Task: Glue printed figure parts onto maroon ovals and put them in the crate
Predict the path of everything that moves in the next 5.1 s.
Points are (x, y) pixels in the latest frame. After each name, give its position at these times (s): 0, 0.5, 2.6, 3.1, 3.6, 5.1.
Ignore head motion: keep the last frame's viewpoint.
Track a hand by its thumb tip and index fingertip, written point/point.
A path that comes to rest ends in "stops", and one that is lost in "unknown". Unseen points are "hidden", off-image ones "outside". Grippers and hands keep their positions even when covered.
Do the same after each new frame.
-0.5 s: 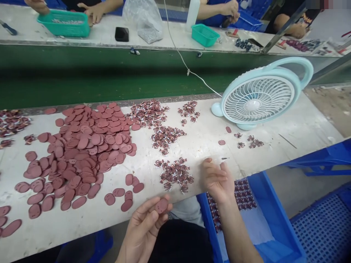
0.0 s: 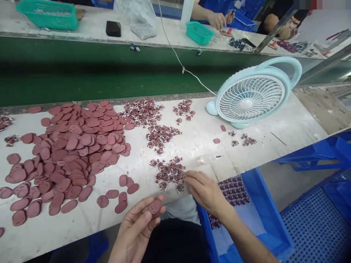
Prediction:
maroon oval: (155, 207) (166, 212) (235, 216) (236, 215) hidden hidden
maroon oval: (133, 188) (133, 188) hidden hidden hidden (165, 207)
printed figure part: (180, 187) (185, 210) (234, 215) (236, 214) hidden hidden
left hand: (152, 208)/(152, 198) (166, 214)/(164, 204) unknown
right hand: (191, 183)/(182, 180) (182, 211)/(180, 210) (231, 213)/(232, 211) (234, 207)/(235, 208) (222, 163)/(201, 165) unknown

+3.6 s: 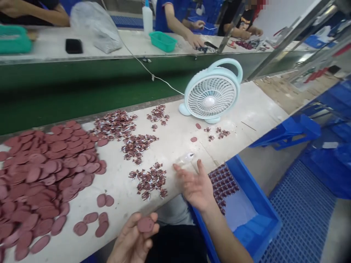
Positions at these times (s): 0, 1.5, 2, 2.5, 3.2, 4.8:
translucent glue bottle: (185, 159) hidden hidden (179, 197) (180, 162) (180, 162)
maroon oval: hidden (140, 218) (142, 218) (142, 220) (132, 217) (147, 218)
printed figure part: (163, 193) (163, 193) (163, 193) (163, 193) (163, 194) (151, 214)

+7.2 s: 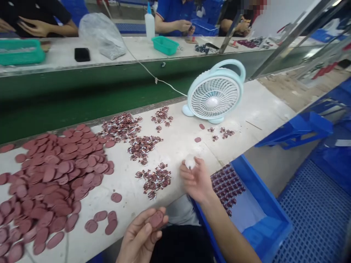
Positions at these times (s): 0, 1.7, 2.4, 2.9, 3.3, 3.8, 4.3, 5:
translucent glue bottle: (190, 162) (192, 205) (186, 208) (189, 210) (186, 168) (186, 164) stops
maroon oval: (156, 218) (160, 213) (157, 213) (157, 213) (150, 215) (141, 217) (142, 218) (149, 226)
printed figure part: hidden hidden hidden hidden hidden (164, 184) (172, 193) (158, 216)
left hand: (154, 222)/(153, 210) (161, 218)/(158, 209) (160, 218)/(157, 209) (159, 217)/(156, 209) (151, 217)/(149, 211) (139, 217)/(139, 212) (141, 219)/(142, 211) (151, 230)/(148, 225)
right hand: (193, 156)/(185, 164) (182, 211)/(182, 197) (174, 216)/(174, 200) (176, 221)/(176, 203) (191, 159)/(182, 165) (169, 191)/(160, 187) (171, 195)/(174, 195) (156, 226)/(153, 219)

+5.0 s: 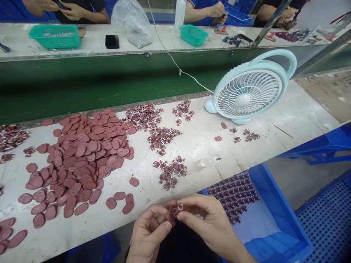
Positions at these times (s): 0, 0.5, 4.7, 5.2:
maroon oval: (134, 182) (134, 182) (177, 211) (176, 212)
left hand: (172, 219)/(166, 213) (172, 218)/(170, 220) (174, 213)/(175, 201) (174, 212)/(174, 201)
right hand: (177, 216)/(174, 209) (172, 222)/(174, 212) unknown

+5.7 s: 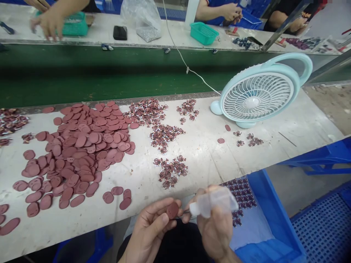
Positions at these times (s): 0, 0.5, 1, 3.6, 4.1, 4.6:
translucent glue bottle: (215, 202) (212, 164) stops
maroon oval: (172, 210) (158, 203) (159, 204) (251, 217) (251, 216) hidden
maroon oval: (108, 197) (108, 197) (108, 197) hidden hidden (161, 209)
printed figure part: hidden hidden (186, 179) (250, 216) (250, 215) hidden
left hand: (171, 211)/(171, 200) (155, 202)/(156, 192) (156, 203)/(158, 194) unknown
right hand: (211, 201)/(203, 192) (227, 171)/(207, 171) (190, 180)/(185, 180) (246, 212)/(248, 211) (247, 209)/(249, 208) (236, 180)/(208, 180)

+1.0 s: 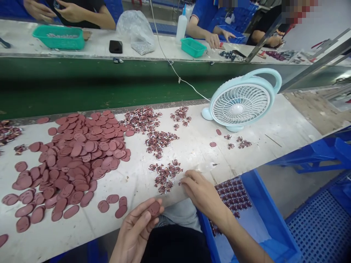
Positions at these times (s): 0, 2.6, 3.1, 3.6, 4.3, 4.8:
translucent glue bottle: (204, 167) (204, 167) (204, 167) (204, 167) (200, 211) (199, 211)
maroon oval: (154, 209) (247, 218) (247, 217) hidden hidden hidden
maroon oval: (103, 207) hidden hidden (156, 213) (168, 214) (167, 215)
printed figure part: (181, 183) (246, 217) (246, 216) hidden hidden hidden
right hand: (185, 184)/(180, 184) (242, 214)/(244, 212) (243, 210)/(244, 209) (227, 181)/(202, 182) (191, 216)/(190, 200) (190, 218)/(189, 201)

